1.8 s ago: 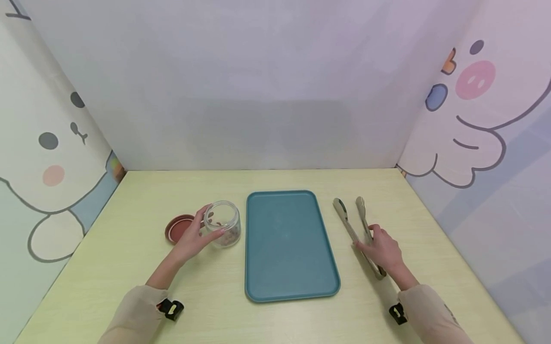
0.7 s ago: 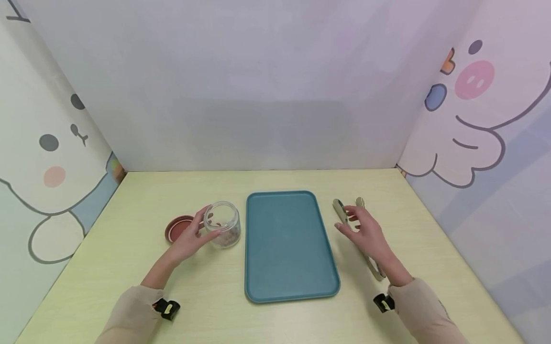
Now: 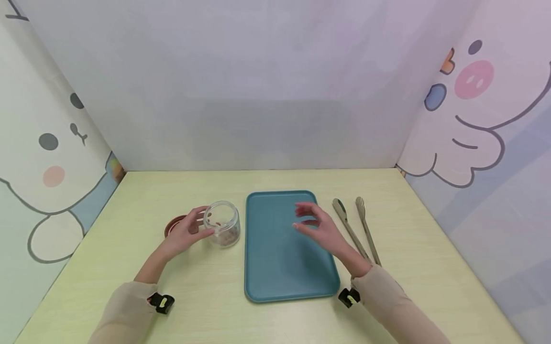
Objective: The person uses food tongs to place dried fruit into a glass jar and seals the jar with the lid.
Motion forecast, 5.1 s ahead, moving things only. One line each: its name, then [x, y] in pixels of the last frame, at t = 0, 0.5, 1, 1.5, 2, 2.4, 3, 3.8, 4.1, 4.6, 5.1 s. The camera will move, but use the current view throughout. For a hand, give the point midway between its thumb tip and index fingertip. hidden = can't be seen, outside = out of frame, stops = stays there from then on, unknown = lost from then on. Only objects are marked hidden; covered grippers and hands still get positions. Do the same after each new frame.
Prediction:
left hand: [209, 221] [208, 221] [209, 221] [208, 221] [208, 222] [209, 222] [189, 215] [171, 237] [175, 237] stops
right hand: [296, 216] [274, 213] [257, 216] [247, 218] [239, 221] [234, 222] [232, 223] [224, 224] stops

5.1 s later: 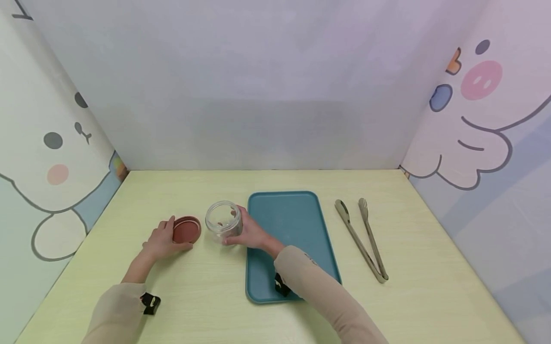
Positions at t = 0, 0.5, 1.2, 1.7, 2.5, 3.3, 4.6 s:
clear glass jar: [225, 225] [226, 223] [237, 218] [241, 220] [251, 225] [260, 230] [263, 234]
red-brown jar lid: [186, 230] [186, 231] [183, 226] [185, 218] [193, 222] [201, 225] [229, 233]
left hand: [178, 234] [180, 235] [176, 225] [177, 218] [185, 221] [194, 219] [228, 228]
right hand: [225, 224] [226, 222] [239, 216] [243, 218] [251, 223] [259, 231] [259, 237]

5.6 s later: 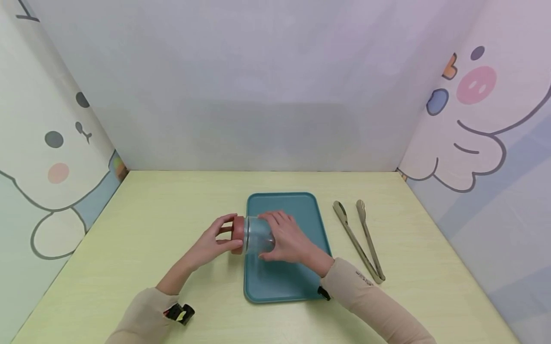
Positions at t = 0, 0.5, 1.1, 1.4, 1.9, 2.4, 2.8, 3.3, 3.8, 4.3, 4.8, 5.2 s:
left hand: [237, 230] [239, 231] [241, 233] [242, 234] [243, 238] [241, 229] [243, 231] [244, 234] [243, 231] [246, 232] [246, 236] [244, 230]

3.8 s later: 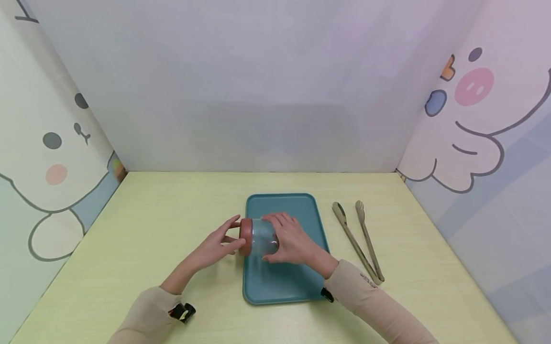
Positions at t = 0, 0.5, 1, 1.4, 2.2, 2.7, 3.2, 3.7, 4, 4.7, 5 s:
red-brown jar lid: [246, 237] [247, 238] [247, 237] [247, 236] [246, 237] [246, 237] [246, 235] [249, 228] [250, 227] [252, 224] [252, 221]

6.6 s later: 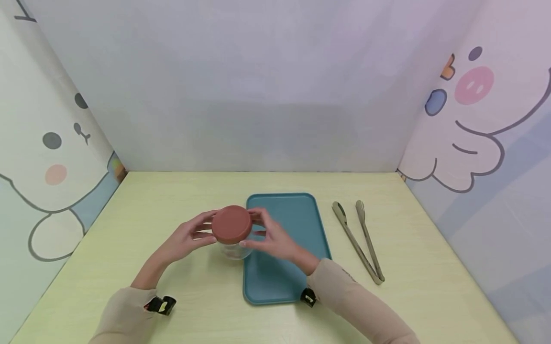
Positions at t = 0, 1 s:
clear glass jar: [235, 238] [222, 236]
red-brown jar lid: [232, 224] [218, 221]
left hand: [217, 228] [203, 225]
right hand: [241, 228] [228, 226]

